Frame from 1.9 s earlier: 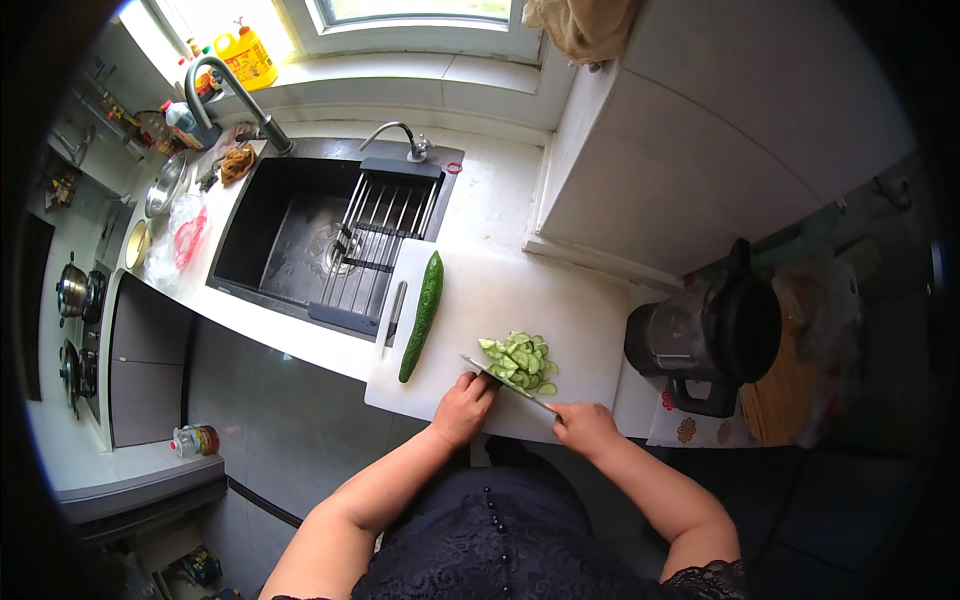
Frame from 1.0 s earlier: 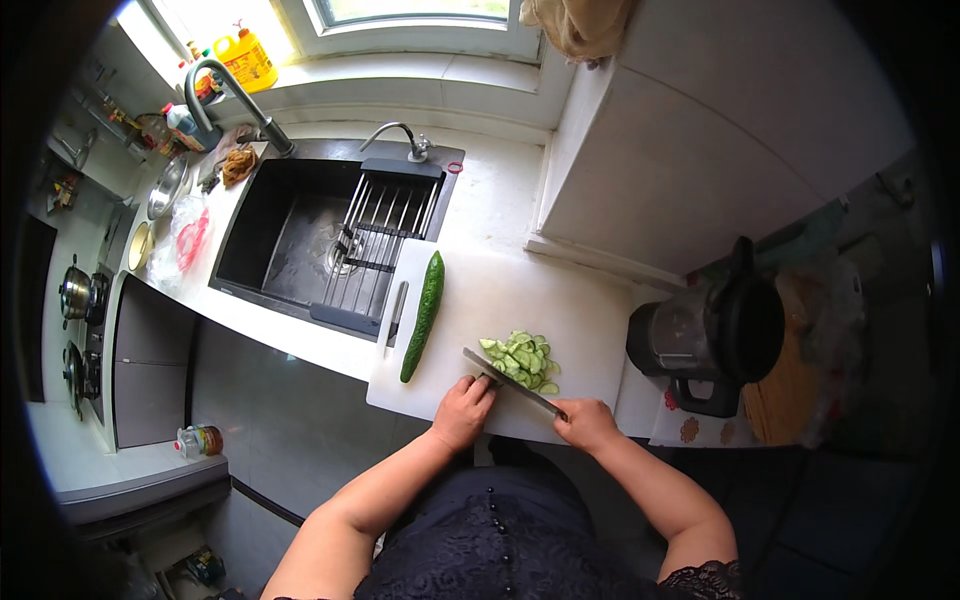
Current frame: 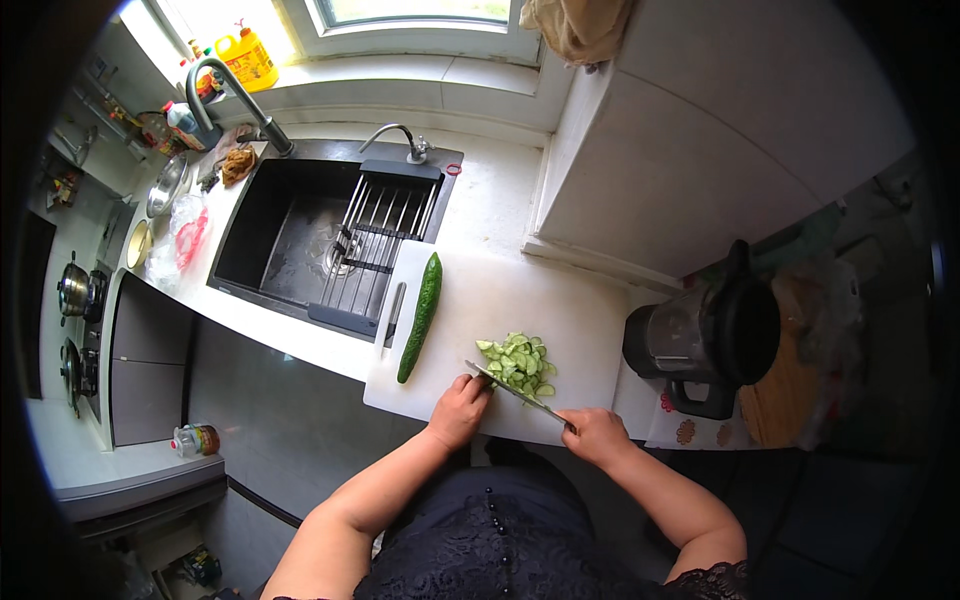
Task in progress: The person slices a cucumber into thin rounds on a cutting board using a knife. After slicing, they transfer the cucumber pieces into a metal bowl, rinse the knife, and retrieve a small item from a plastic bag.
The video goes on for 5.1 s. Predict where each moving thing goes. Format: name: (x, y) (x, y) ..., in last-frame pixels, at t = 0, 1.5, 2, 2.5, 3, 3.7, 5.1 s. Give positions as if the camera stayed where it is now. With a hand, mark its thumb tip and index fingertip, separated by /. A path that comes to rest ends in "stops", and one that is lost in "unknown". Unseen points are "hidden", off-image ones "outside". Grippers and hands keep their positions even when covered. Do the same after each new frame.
right hand: (568, 426)/(555, 413) (563, 427)/(552, 412) (545, 420)/(536, 408) (558, 429)/(546, 415) (559, 427)/(547, 412) (559, 427)/(549, 412) (548, 426)/(539, 414)

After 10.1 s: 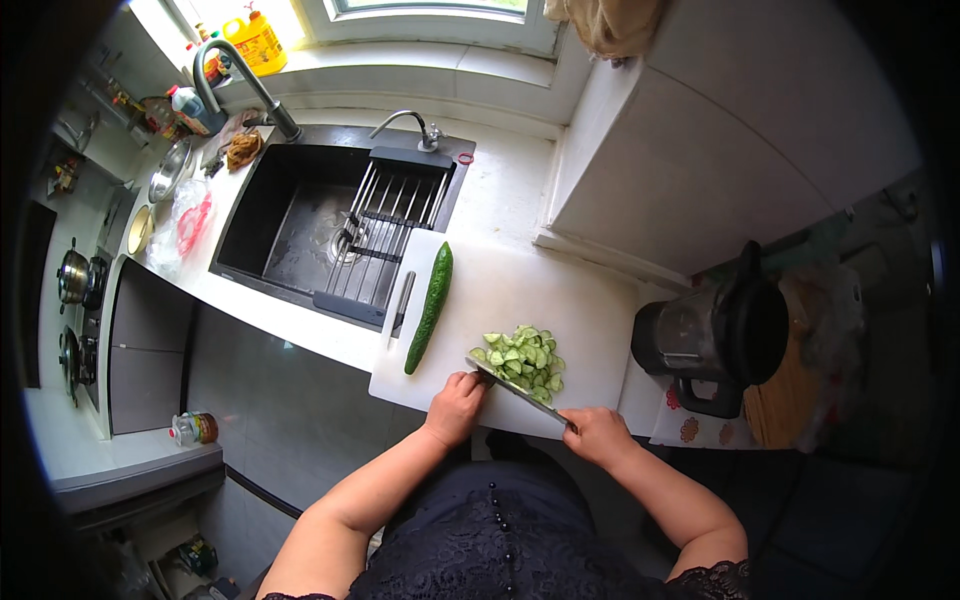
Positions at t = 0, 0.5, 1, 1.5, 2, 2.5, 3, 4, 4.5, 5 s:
kitchen knife with wooden handle: (526, 397) (519, 384) (508, 387) (522, 393) (516, 387) (506, 388) (519, 394) (512, 392) (521, 394) (520, 397)
right hand: (569, 425)/(558, 414) (557, 418)/(548, 403) (547, 420)/(543, 412) (566, 425)/(558, 416) (554, 419)/(548, 408) (546, 419)/(541, 410) (561, 428)/(555, 417) (548, 422)/(540, 409) (564, 427)/(557, 417) (561, 431)/(556, 420)

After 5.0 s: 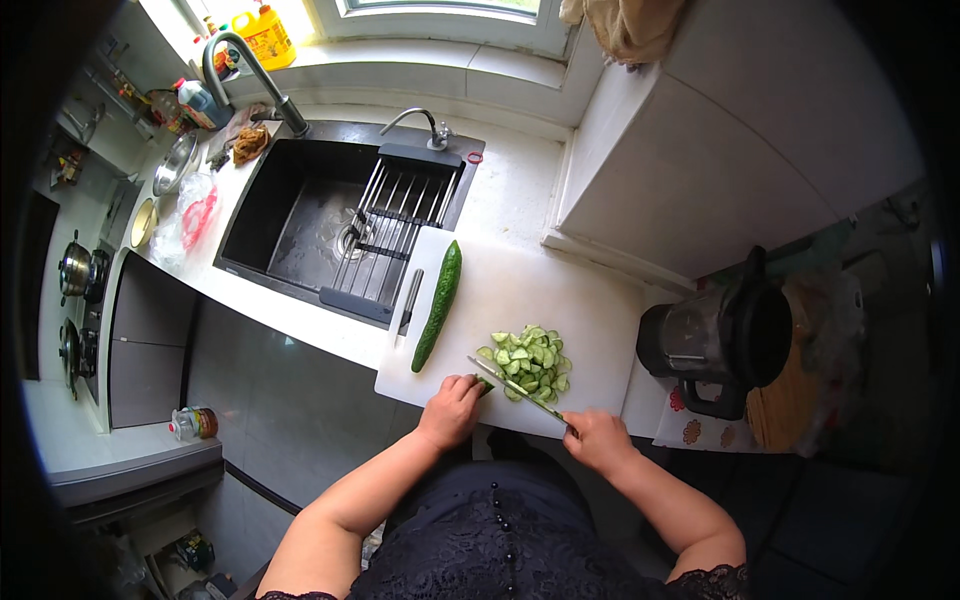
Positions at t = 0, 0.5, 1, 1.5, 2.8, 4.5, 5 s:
right hand: (567, 431)/(562, 420) (569, 421)/(564, 414) (570, 426)/(563, 415) (561, 422)/(558, 414) (554, 420)/(548, 406) (558, 424)/(548, 407) (549, 423)/(541, 407)

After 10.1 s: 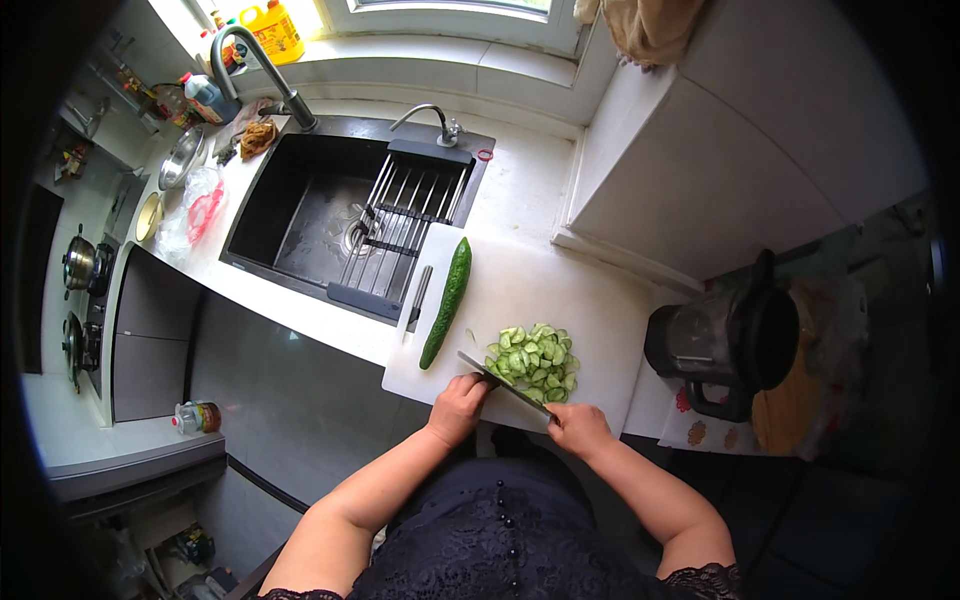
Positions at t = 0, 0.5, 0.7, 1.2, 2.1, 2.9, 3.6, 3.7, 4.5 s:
kitchen knife with wooden handle: (513, 390) (523, 397) (514, 393) (523, 398) (506, 395) (511, 396) (501, 396) (502, 395) (556, 387)
cut cucumber piece: (486, 381) (481, 381) (484, 382) (482, 384) (476, 386) (477, 388) (475, 389) (476, 389) (452, 358)
left hand: (483, 393)/(490, 381) (485, 394)/(488, 384) (483, 393)/(488, 383) (483, 394)/(487, 384) (477, 395)/(481, 389) (480, 398)/(479, 392) (477, 397)/(480, 392) (477, 397)/(481, 392) (444, 344)/(457, 330)
right hand: (552, 423)/(544, 408) (563, 429)/(558, 421) (553, 424)/(546, 413) (563, 430)/(554, 417) (549, 427)/(540, 412) (552, 430)/(543, 415) (544, 427)/(536, 414) (541, 424)/(533, 410) (593, 394)/(591, 379)

